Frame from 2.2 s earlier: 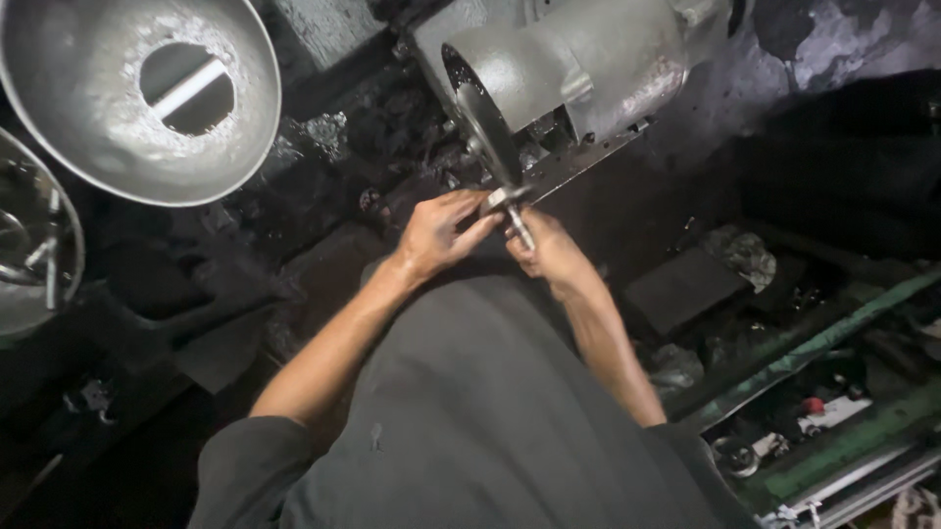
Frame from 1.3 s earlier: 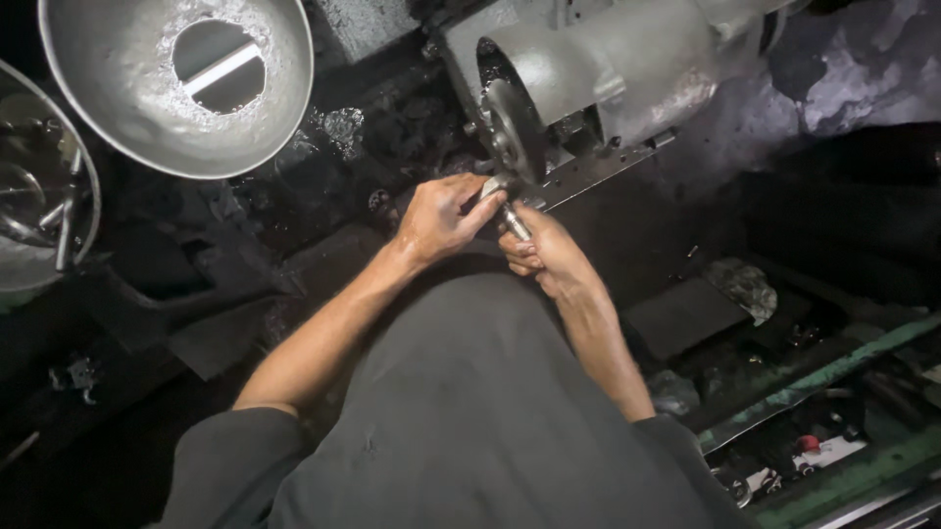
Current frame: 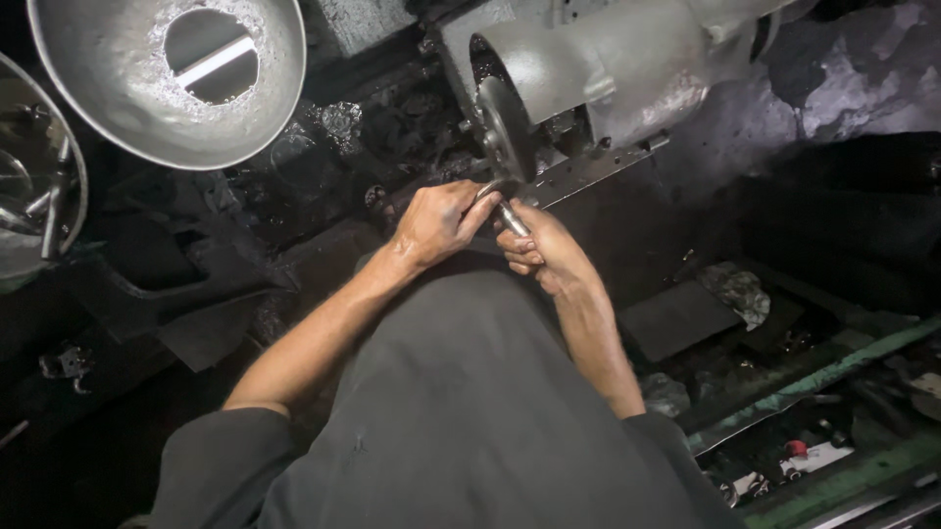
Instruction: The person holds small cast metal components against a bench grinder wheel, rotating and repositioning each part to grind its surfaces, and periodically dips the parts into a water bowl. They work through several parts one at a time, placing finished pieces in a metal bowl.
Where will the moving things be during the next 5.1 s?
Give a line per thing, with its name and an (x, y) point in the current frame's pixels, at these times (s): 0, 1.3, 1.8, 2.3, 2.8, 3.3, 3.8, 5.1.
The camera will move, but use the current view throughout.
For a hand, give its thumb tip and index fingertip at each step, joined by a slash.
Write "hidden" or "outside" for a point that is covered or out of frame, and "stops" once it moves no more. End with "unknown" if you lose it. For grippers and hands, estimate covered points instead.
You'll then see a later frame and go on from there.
metal disc with a central shaft: (498, 197) (494, 186) (488, 195) (494, 182) (486, 196) (495, 176) stops
left hand: (494, 198)/(482, 202) (496, 188)/(474, 191) (477, 217)/(477, 197) (496, 181)/(478, 186) (474, 227)/(474, 202) (494, 177)/(471, 175) (487, 202)/(482, 202) (496, 206)/(487, 200)
right hand: (517, 201)/(501, 227) (514, 187)/(509, 216) (509, 196)/(493, 225) (513, 182)/(512, 214) (509, 196)/(497, 222) (514, 184)/(505, 212) (520, 192)/(508, 211) (528, 185)/(520, 210)

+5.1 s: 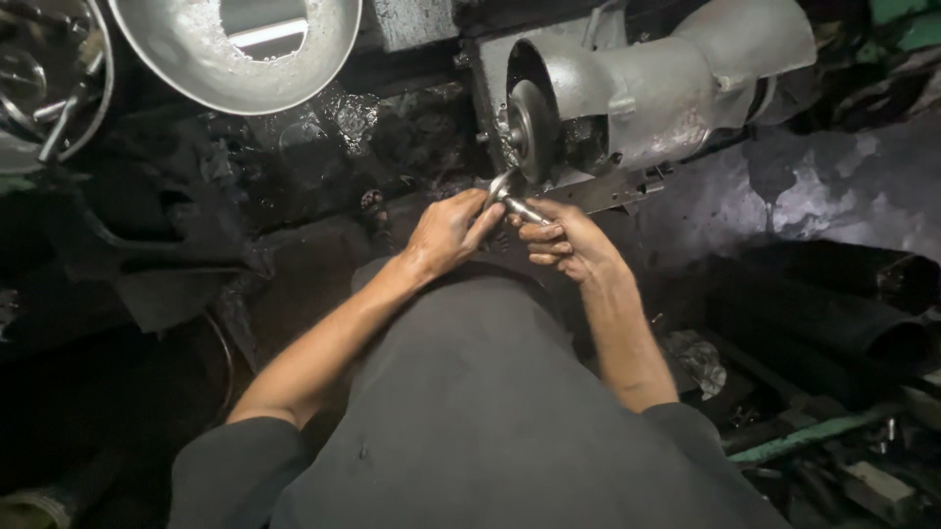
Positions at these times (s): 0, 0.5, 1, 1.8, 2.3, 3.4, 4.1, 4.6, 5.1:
metal disc with a central shaft: (503, 193) (505, 192) (514, 196) (502, 199) (501, 194) (528, 254) (552, 220) (514, 192) (530, 214)
left hand: (502, 210)/(493, 205) (497, 220)/(495, 193) (519, 187)/(496, 195) (504, 214)/(494, 201) (504, 194)/(482, 200) (530, 234)/(516, 251) (523, 218)/(538, 208) (492, 180)/(515, 191) (512, 194)/(528, 198)
right hand: (531, 203)/(520, 224) (531, 196)/(522, 220) (542, 196)/(531, 225) (535, 199)/(527, 227) (537, 200)/(527, 229) (553, 252)/(552, 245) (563, 230)/(573, 213) (533, 198)/(533, 192) (538, 226)/(551, 201)

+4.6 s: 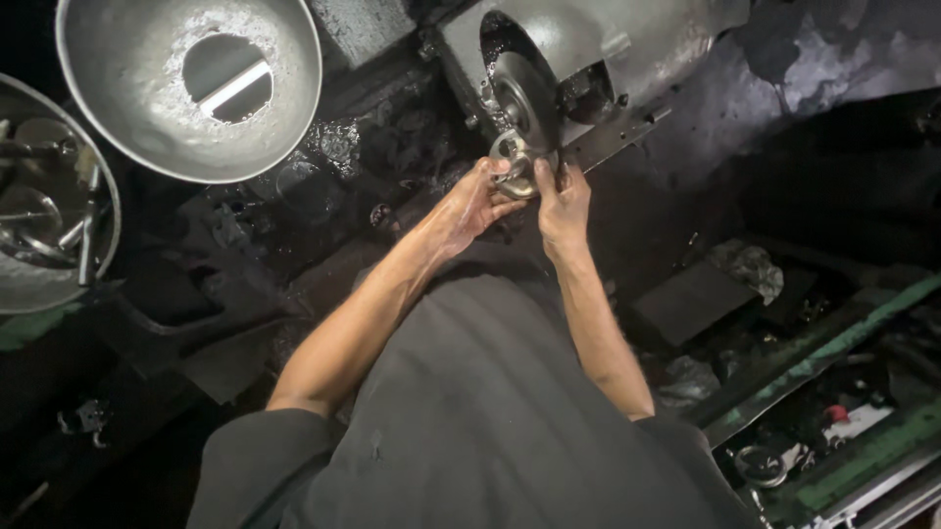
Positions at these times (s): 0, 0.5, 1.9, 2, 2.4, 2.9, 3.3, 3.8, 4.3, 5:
metal disc with a central shaft: (519, 165) (542, 181) (524, 157) (519, 157) (532, 162) (545, 163) (515, 159) (549, 163) (535, 184) (547, 168)
left hand: (495, 161)/(520, 163) (519, 168)/(535, 166) (498, 121)/(531, 133) (492, 123)/(524, 135) (503, 132)/(530, 143) (502, 134)/(534, 145) (489, 145)/(522, 159) (509, 139)/(541, 161) (509, 172)/(520, 179) (509, 141)/(541, 171)
right hand: (539, 164)/(537, 157) (553, 190)/(558, 161) (536, 172)/(551, 124) (532, 169)/(546, 121) (544, 180)/(557, 135) (536, 186)/(556, 149) (522, 174)/(531, 145) (548, 180)/(555, 151) (533, 201)/(541, 170) (545, 194)/(553, 163)

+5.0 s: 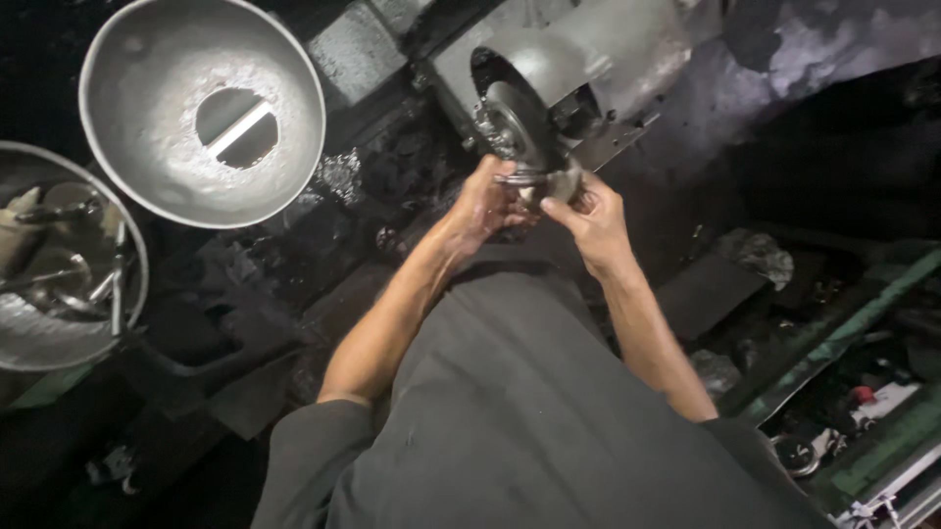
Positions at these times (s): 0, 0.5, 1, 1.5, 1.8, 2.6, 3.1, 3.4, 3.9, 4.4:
metal disc with a central shaft: (544, 181) (520, 181) (517, 173) (506, 165) (543, 199) (533, 180) (514, 185) (517, 169) (532, 183) (534, 181)
left hand: (506, 159)/(539, 183) (478, 161)/(517, 180) (487, 165)/(520, 182) (481, 149)/(511, 165) (529, 206)/(535, 186) (515, 175)/(520, 166) (484, 167)/(519, 173) (488, 138)/(520, 146) (503, 156)/(533, 171) (508, 159)/(526, 160)
right hand: (545, 206)/(549, 175) (528, 198)/(527, 174) (527, 193)/(526, 157) (519, 181)/(520, 145) (557, 210)/(557, 173) (540, 197)/(543, 164) (524, 205)/(523, 176) (528, 204)/(532, 154) (542, 211)/(546, 162) (544, 206)/(544, 161)

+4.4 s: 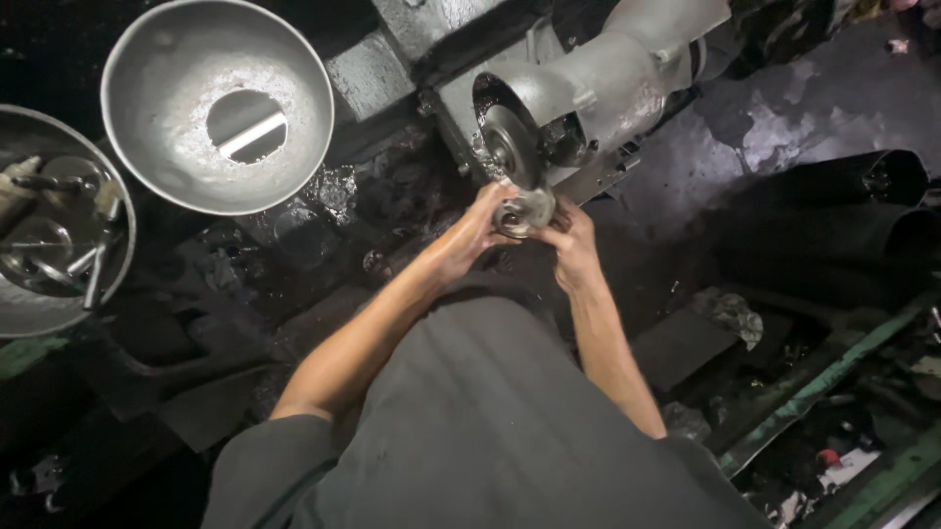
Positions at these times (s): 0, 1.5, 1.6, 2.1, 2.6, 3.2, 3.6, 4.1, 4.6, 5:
metal disc with a central shaft: (523, 210) (530, 214) (521, 209) (520, 218) (501, 193) (518, 198) (505, 218) (508, 190) (534, 214) (508, 193)
left hand: (501, 186)/(518, 191) (500, 183)/(532, 202) (480, 175)/(519, 191) (497, 202)/(524, 212) (473, 172)/(518, 195) (495, 180)/(525, 193) (491, 211)/(504, 213) (489, 173)/(510, 180) (503, 192)/(538, 208) (476, 174)/(513, 190)
right hand: (531, 233)/(534, 193) (529, 229)/(545, 190) (523, 219)/(526, 187) (527, 224)/(527, 200) (512, 199)/(515, 178) (524, 210)/(529, 184) (508, 233)/(512, 214) (517, 198)/(523, 166) (531, 236)/(550, 200) (513, 204)/(517, 171)

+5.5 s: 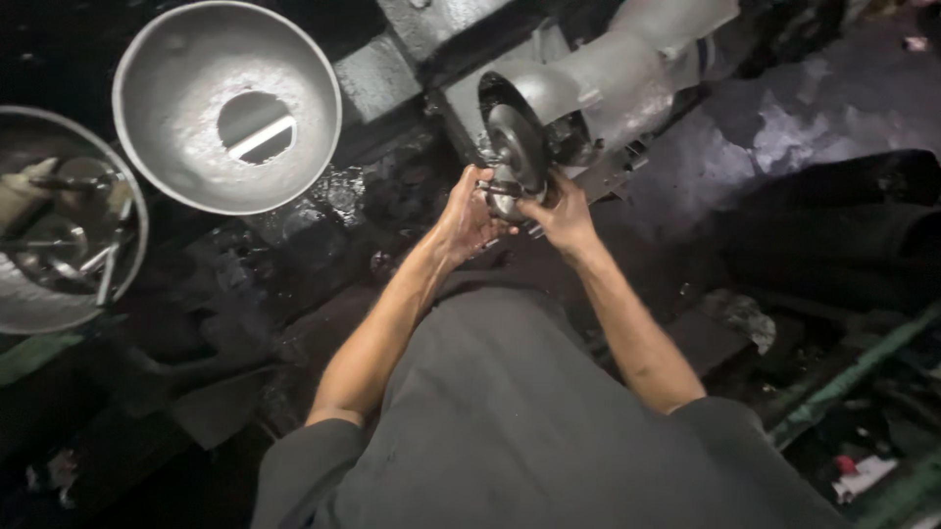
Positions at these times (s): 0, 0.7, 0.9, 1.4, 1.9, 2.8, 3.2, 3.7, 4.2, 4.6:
metal disc with a central shaft: (512, 191) (511, 196) (510, 209) (520, 195) (526, 213) (514, 215) (548, 219) (526, 207) (547, 201) (516, 210)
left hand: (482, 167)/(520, 184) (483, 173)/(523, 197) (483, 184)/(521, 210) (488, 167)/(530, 187) (502, 206)/(531, 215) (495, 209)/(518, 216) (530, 240)/(540, 212) (511, 213)/(522, 206) (527, 202)/(537, 201) (498, 208)/(515, 214)
right hand: (519, 204)/(529, 168) (521, 202)/(528, 172) (520, 216)/(527, 190) (521, 222)/(536, 174) (539, 230)/(539, 193) (530, 204)/(530, 189) (557, 226)/(564, 201) (534, 203)/(536, 185) (557, 203)/(557, 186) (528, 210)/(523, 202)

